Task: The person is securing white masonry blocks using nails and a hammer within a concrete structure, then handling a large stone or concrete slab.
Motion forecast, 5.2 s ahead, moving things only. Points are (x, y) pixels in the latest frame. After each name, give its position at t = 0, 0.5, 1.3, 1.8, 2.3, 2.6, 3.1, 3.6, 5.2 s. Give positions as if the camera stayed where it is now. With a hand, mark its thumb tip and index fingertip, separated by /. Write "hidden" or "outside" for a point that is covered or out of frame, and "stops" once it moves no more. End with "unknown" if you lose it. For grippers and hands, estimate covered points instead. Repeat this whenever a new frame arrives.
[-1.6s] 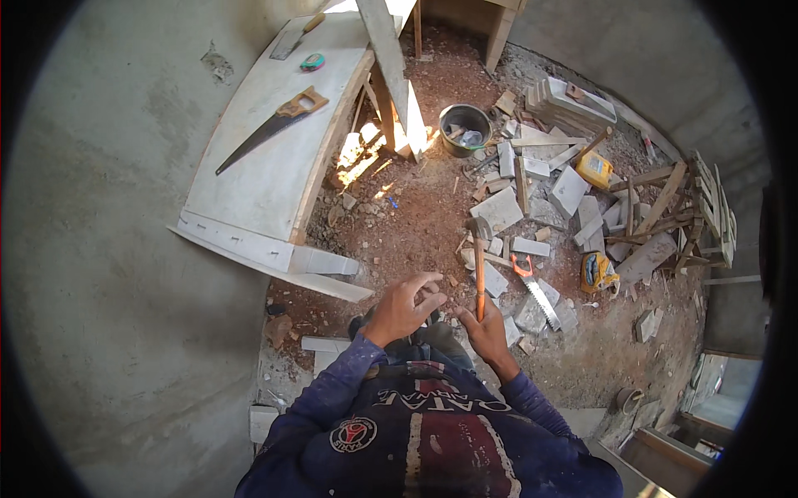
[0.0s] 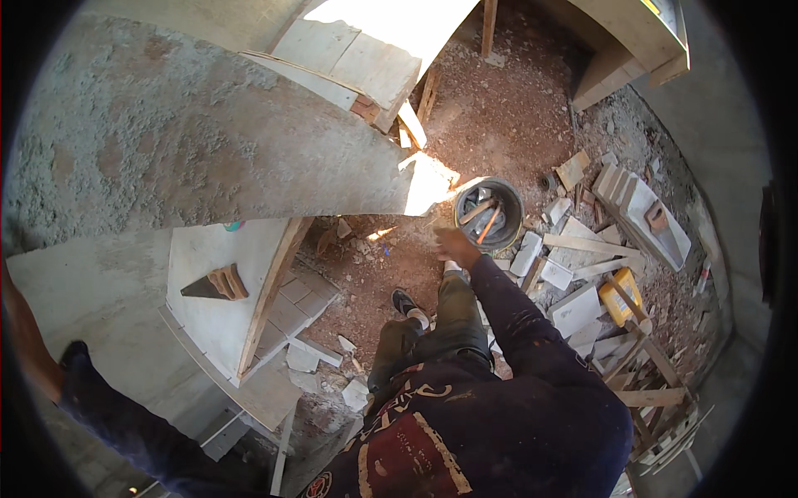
long cement-stained notched board: hidden (77, 314) (224, 321) (259, 316) (356, 255) (457, 223) (586, 97) outside (288, 304)
right hand: (433, 228)/(435, 232) (383, 206)/(363, 216) (372, 261)/(374, 272) (365, 244)/(344, 248) (480, 186)/(459, 189) (569, 195)/(545, 183) (670, 123)/(658, 116) outside (366, 165)/(348, 153)

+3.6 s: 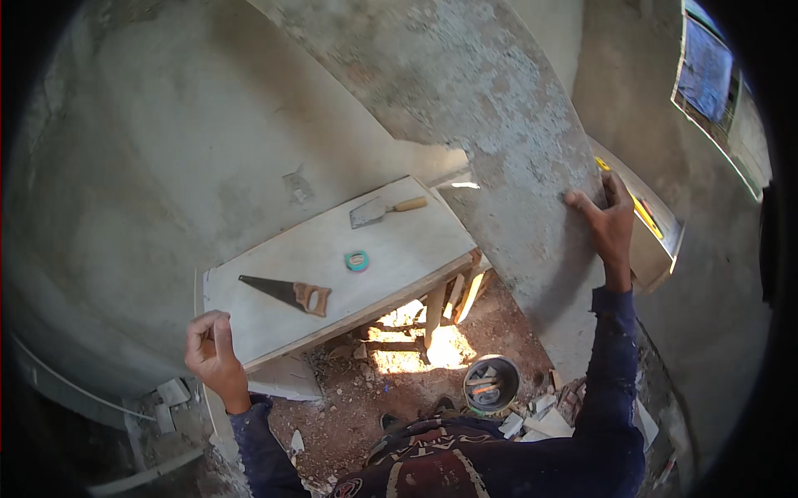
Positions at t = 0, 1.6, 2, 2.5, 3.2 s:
long cement-stained notched board: (514, 168) (329, 346) (339, 342) (377, 325) (450, 295)
left hand: (222, 319)/(221, 320) (234, 377)/(227, 388) (247, 365)/(246, 381) (354, 317)/(363, 324) (334, 350)/(337, 347)
right hand: (570, 194)/(589, 184) (467, 283)/(465, 269) (454, 288)/(455, 275) (445, 291)/(445, 279) (541, 242)/(550, 253)

